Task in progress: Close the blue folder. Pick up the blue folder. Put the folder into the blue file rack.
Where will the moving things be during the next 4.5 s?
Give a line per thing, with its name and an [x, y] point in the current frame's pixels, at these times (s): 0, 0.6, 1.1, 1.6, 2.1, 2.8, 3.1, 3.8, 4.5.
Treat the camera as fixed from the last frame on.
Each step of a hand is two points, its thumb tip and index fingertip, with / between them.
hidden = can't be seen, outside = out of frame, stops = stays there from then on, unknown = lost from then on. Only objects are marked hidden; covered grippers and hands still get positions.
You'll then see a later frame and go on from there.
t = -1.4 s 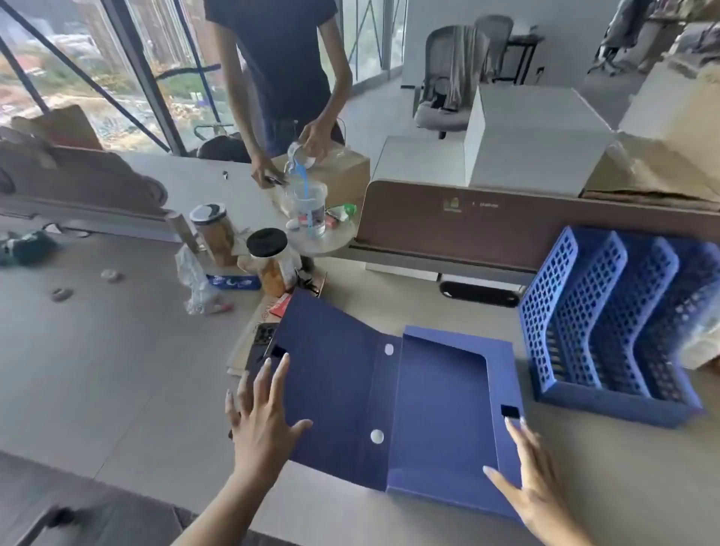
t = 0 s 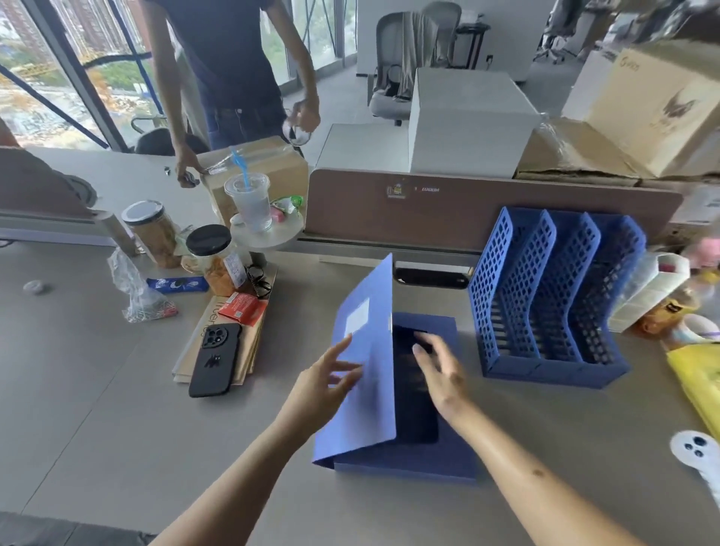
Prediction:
blue box folder: [388, 388] [401, 380] [410, 386] [412, 389] [412, 390] [405, 380] [425, 340] [597, 311] [572, 244]
left hand: [360, 370]/[352, 334] [405, 395]/[353, 340] [412, 404]/[374, 348] [415, 407]/[378, 351] [415, 408]/[378, 352] [393, 396]/[351, 340] [411, 367]/[365, 301] [592, 288]/[546, 230] [573, 262]/[549, 198]
right hand: [414, 349]/[411, 338] [443, 390]/[453, 354] [441, 414]/[464, 369] [444, 418]/[465, 380] [449, 404]/[471, 374] [451, 389]/[464, 391] [476, 344]/[501, 310] [627, 339]/outside [551, 295]/[633, 260]

